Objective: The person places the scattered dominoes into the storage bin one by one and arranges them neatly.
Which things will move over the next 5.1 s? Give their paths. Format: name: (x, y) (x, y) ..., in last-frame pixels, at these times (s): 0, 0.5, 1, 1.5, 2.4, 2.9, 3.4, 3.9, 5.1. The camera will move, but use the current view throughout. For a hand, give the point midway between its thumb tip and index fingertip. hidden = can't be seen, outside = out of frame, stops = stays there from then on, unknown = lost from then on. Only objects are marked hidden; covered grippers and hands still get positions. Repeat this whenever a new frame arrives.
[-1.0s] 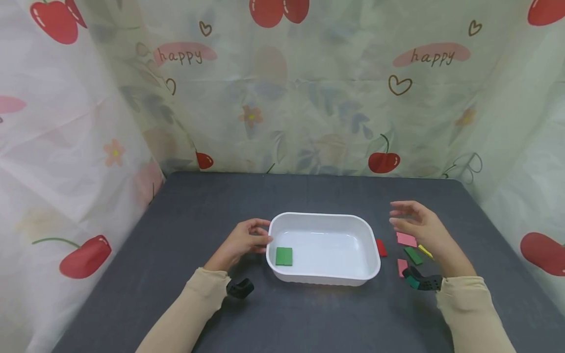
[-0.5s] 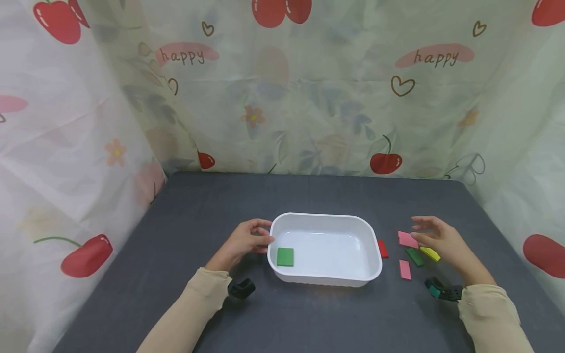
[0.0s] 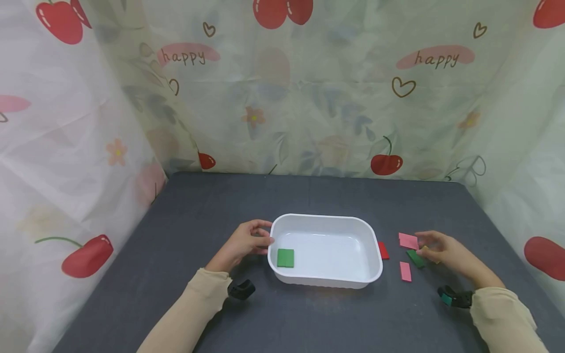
dark green domino: (416, 259) (416, 259) (416, 259) (417, 259) (417, 259) (417, 252) (412, 242) (403, 235) (376, 233)
right hand: (410, 242) (411, 252) (409, 256) (410, 256) (410, 255) (410, 249) (404, 241) (396, 233) (371, 230)

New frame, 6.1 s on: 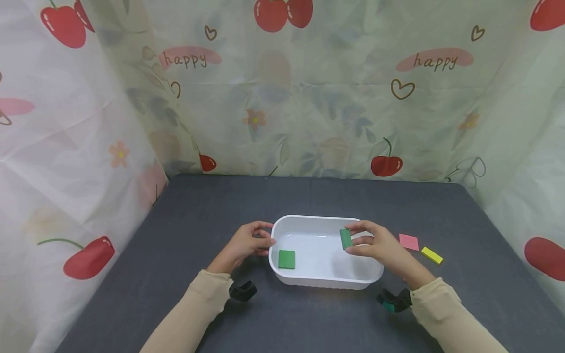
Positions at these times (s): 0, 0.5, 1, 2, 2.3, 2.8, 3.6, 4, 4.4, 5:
dark green domino: (346, 239) (332, 240) (317, 246) (305, 251) (303, 254) (302, 258) stops
right hand: (344, 236) (329, 239) (317, 242) (306, 250) (304, 252) (303, 256) stops

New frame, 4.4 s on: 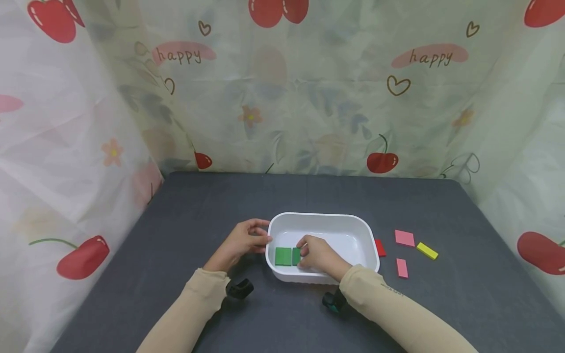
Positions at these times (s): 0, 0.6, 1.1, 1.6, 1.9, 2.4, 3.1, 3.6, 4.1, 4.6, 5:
right hand: (298, 255) (297, 255) (297, 256) (296, 255) (297, 253) (303, 244) (341, 222) (372, 214) (380, 219) (376, 232) (376, 239)

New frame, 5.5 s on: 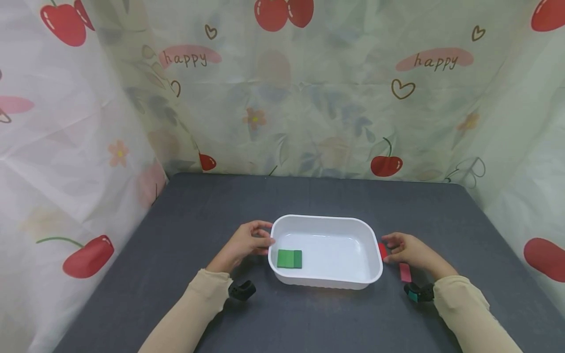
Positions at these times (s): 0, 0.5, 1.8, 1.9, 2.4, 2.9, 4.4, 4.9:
red domino: (383, 251) (384, 251) (389, 241) (390, 239) (386, 230) (376, 229) (336, 243) (324, 248)
right hand: (379, 248) (379, 250) (384, 239) (385, 238) (380, 229) (371, 229) (335, 241) (323, 246)

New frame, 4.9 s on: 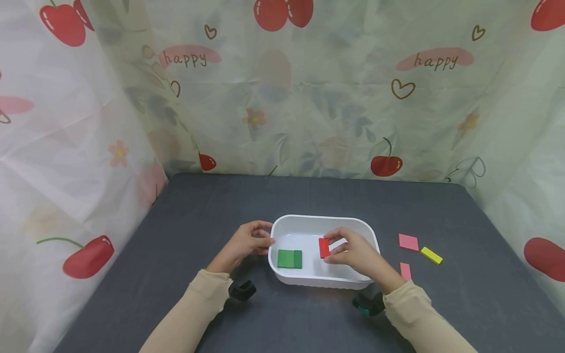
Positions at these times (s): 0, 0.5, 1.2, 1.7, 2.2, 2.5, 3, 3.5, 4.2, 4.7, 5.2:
red domino: (324, 248) (316, 249) (311, 253) (309, 255) (308, 256) stops
right hand: (323, 246) (315, 249) (312, 251) (310, 254) (309, 255) stops

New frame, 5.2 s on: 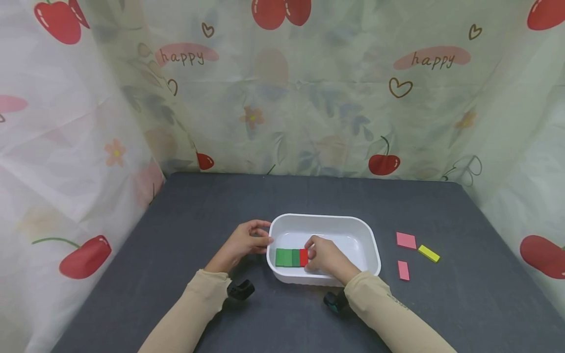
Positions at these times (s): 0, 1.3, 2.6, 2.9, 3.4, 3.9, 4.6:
right hand: (305, 256) (339, 228) (415, 222) (413, 231) (402, 250) (398, 263) (397, 267)

